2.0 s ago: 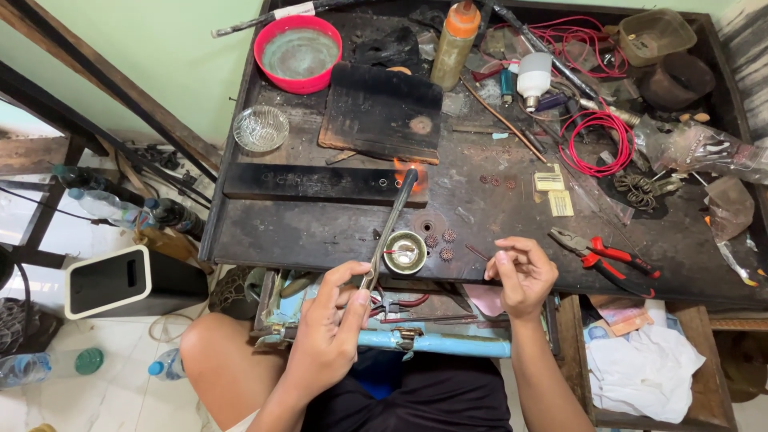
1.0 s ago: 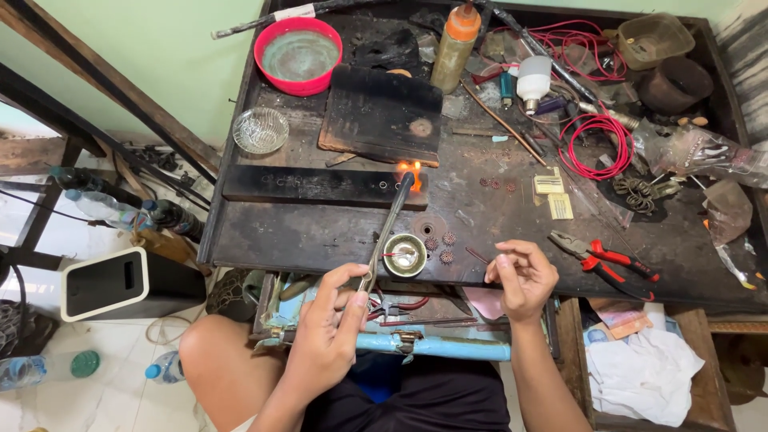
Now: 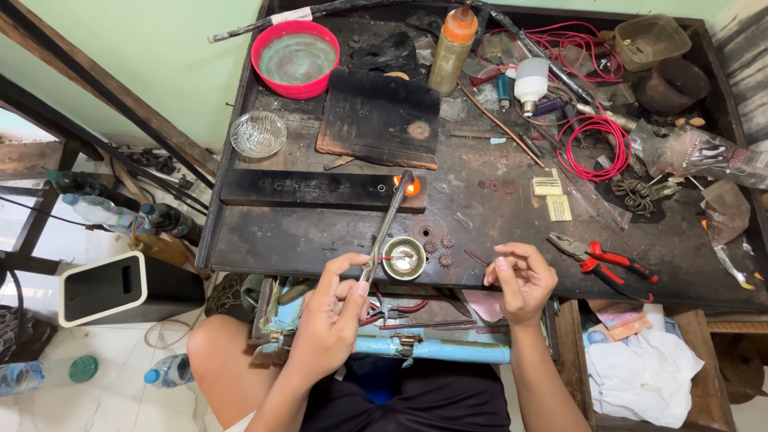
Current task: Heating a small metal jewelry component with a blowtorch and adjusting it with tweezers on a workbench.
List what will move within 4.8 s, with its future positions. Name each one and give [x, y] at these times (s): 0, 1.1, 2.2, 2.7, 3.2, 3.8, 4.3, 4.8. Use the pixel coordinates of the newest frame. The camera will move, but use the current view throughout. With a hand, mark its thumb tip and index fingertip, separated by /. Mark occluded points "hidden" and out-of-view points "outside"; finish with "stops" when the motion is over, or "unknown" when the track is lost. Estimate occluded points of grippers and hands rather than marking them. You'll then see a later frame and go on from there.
metal blowtorch: [382, 235] [172, 115] hidden hidden hidden hidden hidden hidden
light blue tool drawer: [401, 328] [401, 328] [401, 328] [401, 328] [401, 328] [401, 328] [403, 319] [398, 352]
left hand: [360, 285]/[369, 261] [144, 164]/[134, 158] [197, 369]/[193, 366] unknown

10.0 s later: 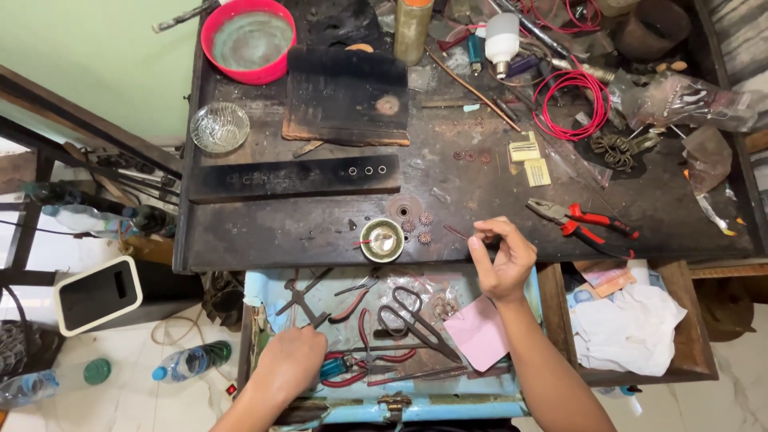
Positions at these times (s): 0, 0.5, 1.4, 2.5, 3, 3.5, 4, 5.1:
steel tweezers: hidden hidden [265, 239] [243, 230] [333, 243] [340, 194] [343, 194] [350, 194]
small green bowl with red stick: [382, 240] [382, 240] [377, 241] [288, 223] stops
left hand: [302, 357]/[307, 363] [321, 312]/[322, 318] [276, 235]/[281, 224] [246, 238]/[250, 218] [330, 250]/[330, 247] [337, 201]/[336, 208] [338, 204]/[339, 209] [343, 204]/[344, 206]
right hand: [475, 236]/[476, 228] [475, 238]/[476, 229] [383, 269]/[380, 207] [343, 242]/[355, 204] [416, 230]/[423, 221] [422, 228]/[429, 222] stops

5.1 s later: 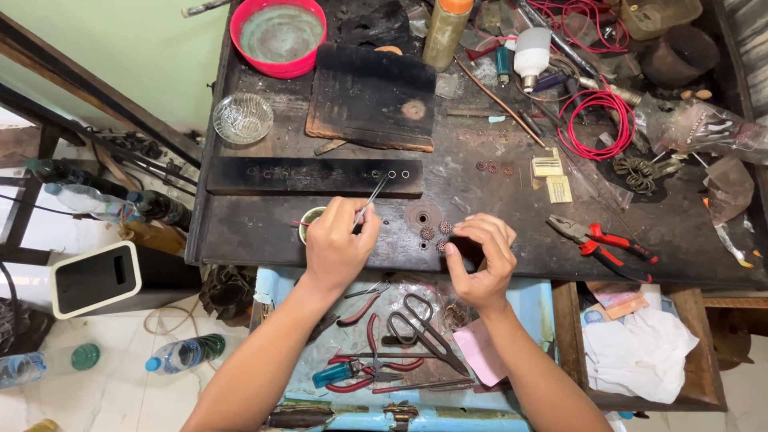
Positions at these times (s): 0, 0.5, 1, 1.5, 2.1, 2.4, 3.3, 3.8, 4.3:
steel tweezers: [372, 198] [377, 202] [379, 201] [381, 200] [379, 234] [382, 218] [399, 231] [385, 277] [383, 350]
beaded copper ornament: [444, 227] [444, 227] [444, 227] [444, 227] [444, 227] [444, 227] [444, 227] [451, 232] [459, 236]
tiny metal ring: [391, 174] [392, 177] [392, 175] [393, 178] [389, 218] hidden hidden hidden hidden
tiny metal ring: [406, 174] [406, 174] [406, 174] [406, 174] [406, 174] [406, 174] [408, 219] hidden hidden
left hand: [364, 207]/[366, 210] [370, 209]/[370, 213] [371, 208]/[371, 209] [373, 211]/[373, 210] [372, 239]/[373, 243] [374, 224]/[375, 226] [387, 238]/[387, 239] [386, 289]/[386, 290] [377, 336]/[378, 333]
right hand: [445, 240]/[453, 235] [443, 242]/[451, 236] [444, 242]/[451, 237] [444, 244]/[451, 237] [444, 242]/[451, 237] [445, 243]/[452, 238] [443, 244]/[451, 237] [425, 243]/[430, 227] [450, 238]/[465, 227]

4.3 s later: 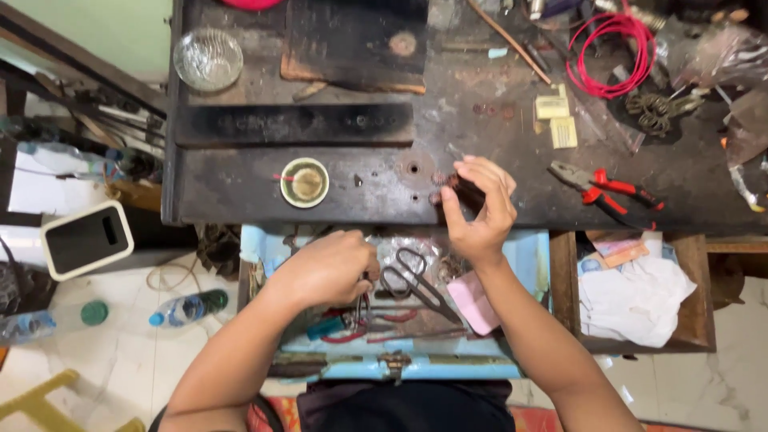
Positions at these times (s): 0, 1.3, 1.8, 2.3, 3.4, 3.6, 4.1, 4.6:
steel tweezers: [362, 302] [375, 287] stops
beaded copper ornament: [451, 181] [455, 184] [465, 186] [455, 157] [445, 186] stops
left hand: [368, 286]/[369, 283] [416, 318]/[412, 321] [424, 320]/[421, 321] [402, 172]/[413, 149] [415, 204]/[431, 181] [414, 203]/[428, 181] [417, 207]/[430, 189] [418, 204]/[429, 197]
right hand: [442, 183]/[457, 171] [447, 187]/[459, 173] [459, 193]/[474, 172] [455, 164]/[461, 146] [440, 195]/[456, 190] [436, 196]/[452, 191] [438, 195]/[449, 196] [443, 194]/[452, 193]

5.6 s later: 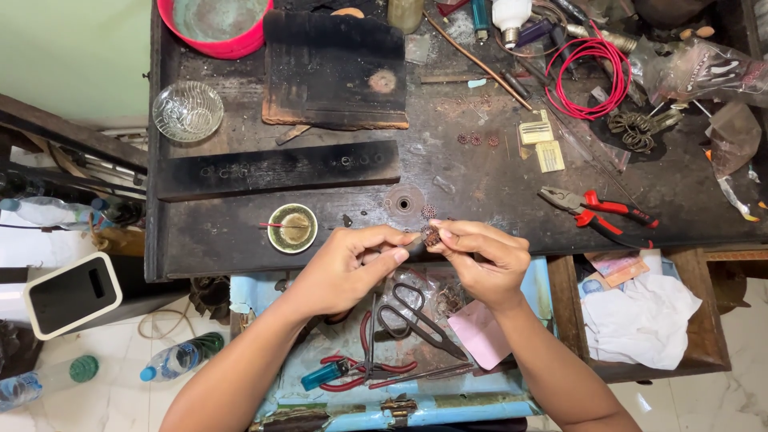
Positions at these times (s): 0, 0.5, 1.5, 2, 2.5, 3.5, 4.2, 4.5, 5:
beaded copper ornament: [432, 238] [433, 244] [442, 254] [441, 241] [443, 234] stops
small thin metal file: [414, 244] [413, 250] [417, 255] [416, 243] [421, 242] [423, 241] [422, 243] [421, 243] [412, 228]
left hand: [403, 251]/[419, 247] [401, 257]/[417, 252] [409, 265]/[424, 245] [405, 256]/[422, 236] [409, 256]/[426, 236] [413, 256]/[426, 241] [412, 259]/[425, 245] [411, 256]/[424, 242] [402, 245]/[415, 224]
right hand: [431, 238]/[438, 241] [432, 243]/[438, 251] [443, 259]/[458, 253] [443, 252]/[454, 236] [444, 241]/[455, 223] [437, 234]/[446, 225] [437, 236]/[444, 228] [438, 235]/[444, 225] [443, 241]/[451, 222]

